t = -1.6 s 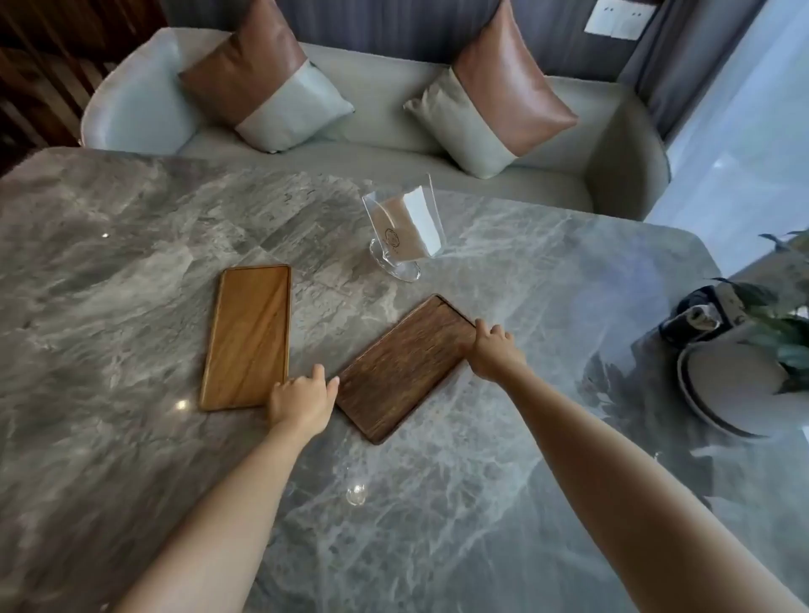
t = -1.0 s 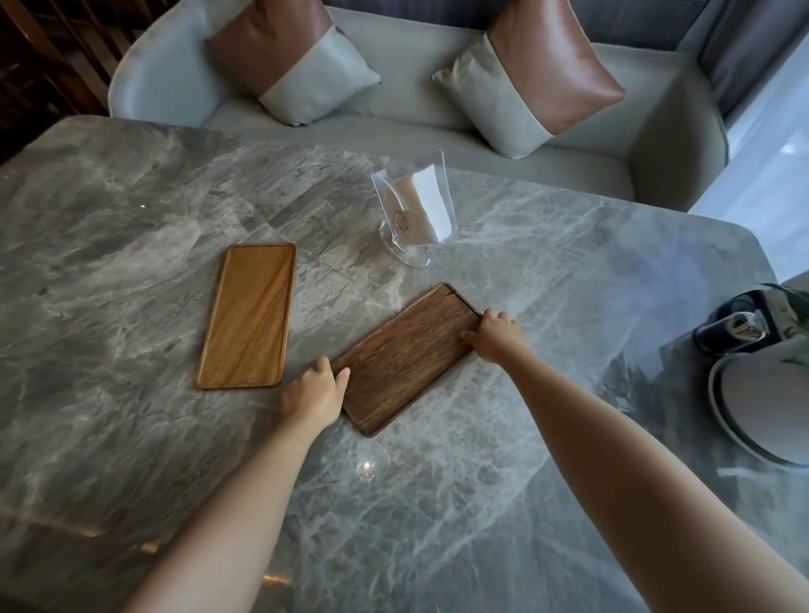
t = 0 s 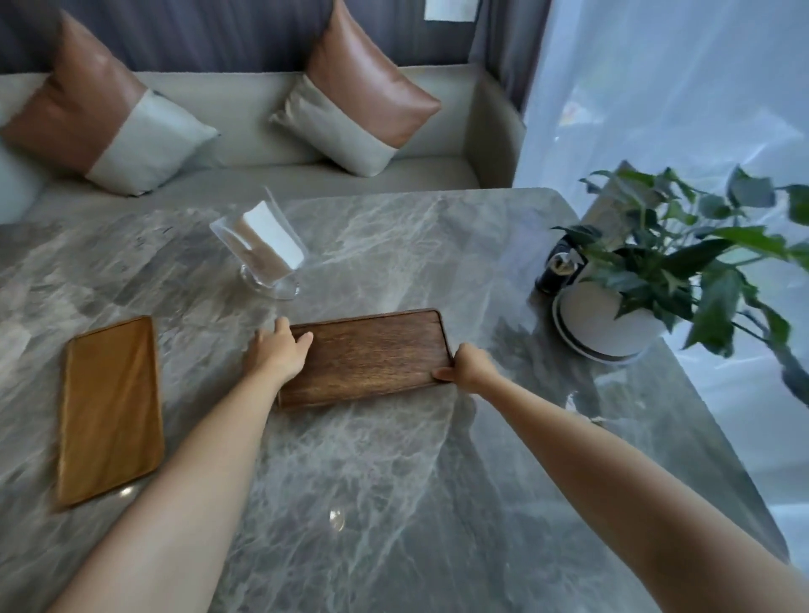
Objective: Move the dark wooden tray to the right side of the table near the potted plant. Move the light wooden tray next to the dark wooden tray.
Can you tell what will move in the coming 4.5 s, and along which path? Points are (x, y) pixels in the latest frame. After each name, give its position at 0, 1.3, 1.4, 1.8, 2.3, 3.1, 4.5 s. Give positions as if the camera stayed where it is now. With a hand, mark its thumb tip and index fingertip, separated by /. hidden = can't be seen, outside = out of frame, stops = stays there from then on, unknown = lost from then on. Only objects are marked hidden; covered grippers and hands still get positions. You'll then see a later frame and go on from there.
dark wooden tray: (365, 358) (524, 355) (526, 354) (532, 353) (529, 348) stops
light wooden tray: (111, 407) (111, 407) (111, 407) (111, 407) (111, 407) (111, 407) (104, 429)
left hand: (306, 331)/(281, 326) (515, 294)/(517, 278) (516, 293)/(520, 278) (516, 293)/(524, 276) (471, 303)/(471, 273) (112, 378)/(104, 341) (85, 358)/(70, 348)
right hand: (430, 372)/(458, 371) (541, 415)/(542, 429) (543, 414)/(544, 428) (549, 409)/(554, 425) (574, 370)/(592, 380) (208, 360)/(242, 306) (175, 460)/(162, 476)

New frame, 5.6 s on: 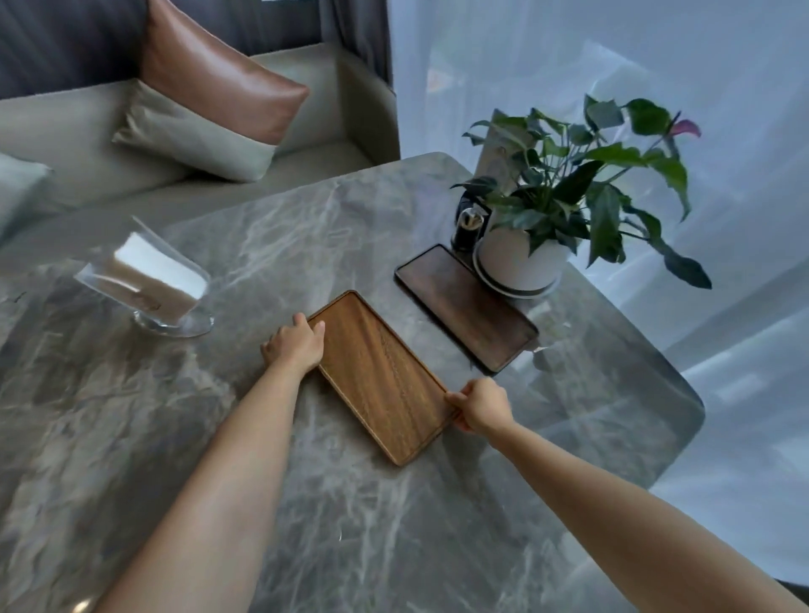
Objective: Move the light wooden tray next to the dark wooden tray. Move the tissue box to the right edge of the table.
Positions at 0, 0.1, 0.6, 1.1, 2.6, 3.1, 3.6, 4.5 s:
light wooden tray: (375, 375) (386, 369) (407, 347) (413, 343) (400, 329) stops
clear acrylic tissue holder: (152, 283) (152, 283) (152, 283) (152, 283) (152, 283) (152, 283) (158, 285) (235, 380)
left hand: (317, 322)/(294, 324) (329, 315)/(305, 317) (352, 297)/(328, 297) (358, 297)/(334, 293) (16, 313)/outside (73, 281)/(41, 246) (107, 271)/(84, 260) (191, 378)/(159, 360)
right hand: (447, 389)/(459, 411) (457, 384)/(467, 406) (475, 364)/(478, 377) (483, 359)/(488, 364) (129, 306)/(148, 218) (146, 300)/(164, 227) (169, 295)/(185, 247) (259, 404)/(275, 346)

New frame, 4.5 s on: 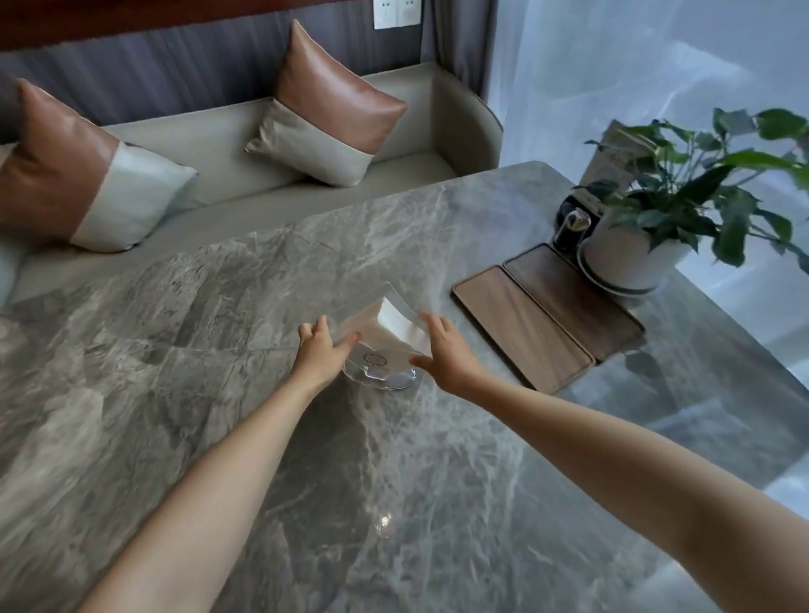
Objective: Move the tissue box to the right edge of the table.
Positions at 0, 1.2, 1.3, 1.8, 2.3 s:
clear acrylic tissue holder: (383, 340) (748, 359) (768, 353) (806, 348) (807, 347)
left hand: (358, 332)/(326, 318) (745, 344)/(697, 308) (771, 338)/(718, 303) outside/(764, 291) outside/(763, 287)
right hand: (409, 358)/(420, 314) (794, 393)/outside outside outside outside

